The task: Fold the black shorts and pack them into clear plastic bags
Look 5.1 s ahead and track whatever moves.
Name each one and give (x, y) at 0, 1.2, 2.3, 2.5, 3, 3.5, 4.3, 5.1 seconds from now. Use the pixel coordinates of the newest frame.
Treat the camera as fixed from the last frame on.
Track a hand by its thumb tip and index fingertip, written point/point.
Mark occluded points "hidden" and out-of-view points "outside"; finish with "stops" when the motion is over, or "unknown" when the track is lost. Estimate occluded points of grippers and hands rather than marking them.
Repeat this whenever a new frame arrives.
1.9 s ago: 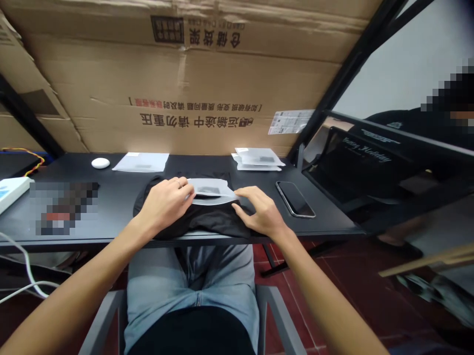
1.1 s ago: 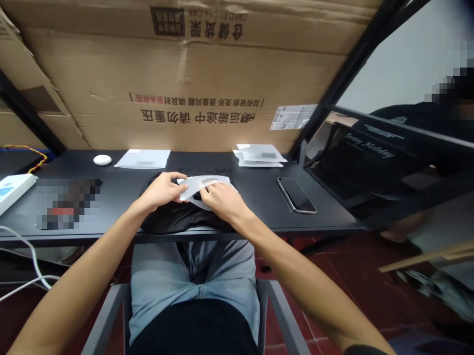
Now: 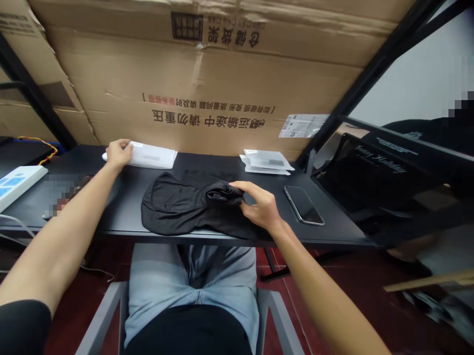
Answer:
black shorts: (224, 193) (238, 201) (206, 195) (196, 197) (200, 197) (201, 199) (202, 213) (201, 197)
left hand: (142, 146)/(135, 142) (232, 195)/(241, 185) (183, 175)/(186, 160) (159, 188)/(160, 172) (171, 181)/(172, 177) (168, 184)/(167, 181) (166, 224)/(180, 211) (191, 159)/(195, 155)
right hand: (243, 197)/(230, 187) (244, 207)/(238, 205) (242, 208)/(233, 205) (242, 208)/(233, 205) (236, 190)/(230, 184) (237, 193)/(233, 189) (246, 235)/(235, 227) (239, 164)/(240, 163)

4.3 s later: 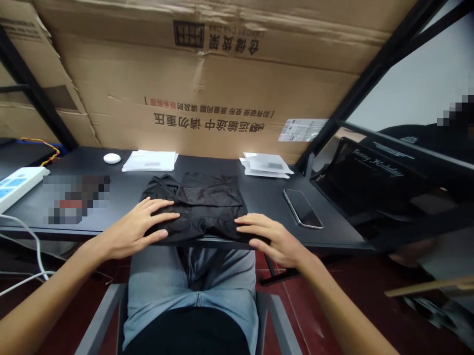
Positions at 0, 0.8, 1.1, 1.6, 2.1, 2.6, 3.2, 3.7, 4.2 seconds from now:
frosted plastic bag: (267, 163) (267, 163) (267, 163) (267, 163) (267, 163) (262, 162) (234, 161) (210, 190) (206, 191)
black shorts: (201, 215) (201, 199) (200, 201) (195, 199) (200, 198) stops
left hand: (166, 226)/(180, 213) (192, 162)/(196, 158) (176, 183)/(170, 170) (165, 171)/(168, 165) (186, 194)/(182, 178) (190, 204)/(187, 187) (195, 195)/(192, 168) (199, 199)/(198, 200) (242, 198)/(244, 199)
right hand: (246, 237)/(234, 229) (238, 167)/(240, 166) (223, 211)/(223, 192) (222, 225)/(225, 200) (223, 223)/(224, 201) (264, 174)/(267, 160) (247, 169)/(246, 170) (235, 204)/(225, 200) (250, 202)/(243, 201)

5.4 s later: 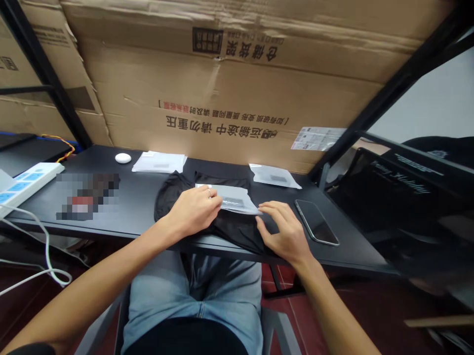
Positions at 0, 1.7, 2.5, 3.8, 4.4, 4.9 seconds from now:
frosted plastic bag: (230, 198) hidden (161, 161) stops
black shorts: hidden (249, 194) (248, 208) (223, 200) (206, 200) (215, 208)
right hand: (259, 217)/(255, 213) (259, 195)/(262, 190) (262, 207)/(256, 206) (247, 216)/(243, 214) (239, 201)/(234, 192) (264, 215)/(259, 214)

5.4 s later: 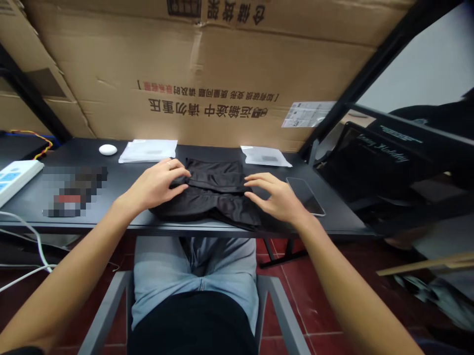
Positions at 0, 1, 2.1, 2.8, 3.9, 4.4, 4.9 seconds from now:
frosted plastic bag: (265, 156) (265, 156) (260, 152) (208, 170) (209, 177) (215, 178) (219, 178)
left hand: (184, 186)/(187, 181) (196, 203)/(183, 173) (228, 211)/(210, 182) (201, 184)/(208, 177) (236, 188)/(234, 191) (184, 187)/(183, 191) (203, 180)/(201, 183)
right hand: (248, 194)/(245, 191) (220, 200)/(228, 177) (268, 159)/(269, 157) (219, 180)/(219, 179) (245, 192)/(240, 195) (245, 191)/(242, 195) (247, 190)/(243, 190)

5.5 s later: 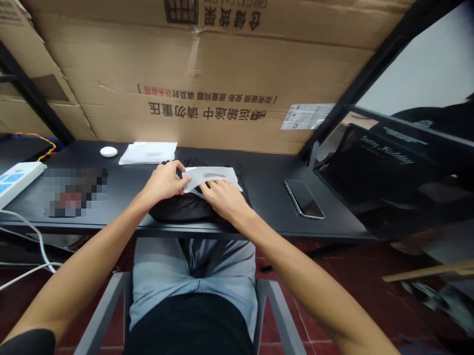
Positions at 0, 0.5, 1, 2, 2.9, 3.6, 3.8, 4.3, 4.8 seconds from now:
frosted plastic bag: (210, 178) (178, 150) (151, 149) stops
black shorts: hidden (219, 190) (240, 184) (244, 195) (221, 191) (197, 190) (200, 192) (203, 193) (205, 203)
left hand: (193, 178)/(188, 176) (162, 139)/(160, 141) (130, 148)/(131, 147) (240, 200)/(240, 187) (210, 195)/(206, 176) (160, 180)/(160, 167) (164, 179)/(167, 166) (165, 173)/(168, 172) (166, 227)/(183, 206)
right hand: (213, 190)/(203, 185) (231, 182)/(218, 166) (251, 174)/(254, 171) (257, 191)/(257, 191) (243, 201)/(238, 199) (243, 200)/(240, 200) (243, 192)/(239, 190) (246, 185)/(244, 184) (251, 229)/(241, 227)

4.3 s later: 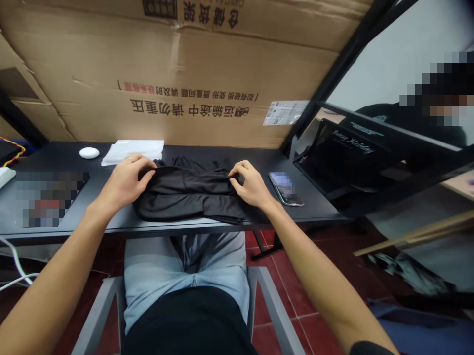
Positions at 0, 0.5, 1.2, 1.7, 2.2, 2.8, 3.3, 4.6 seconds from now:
black shorts: (193, 189) (194, 199) (200, 190) (199, 189) (195, 190) stops
left hand: (152, 172)/(155, 170) (157, 226)/(173, 204) (182, 170)/(183, 170) (178, 173)/(177, 160) (169, 196)/(168, 178) stops
right hand: (233, 178)/(231, 178) (240, 220)/(230, 219) (230, 168)/(229, 169) (227, 175)/(225, 168) (225, 198)/(222, 184) stops

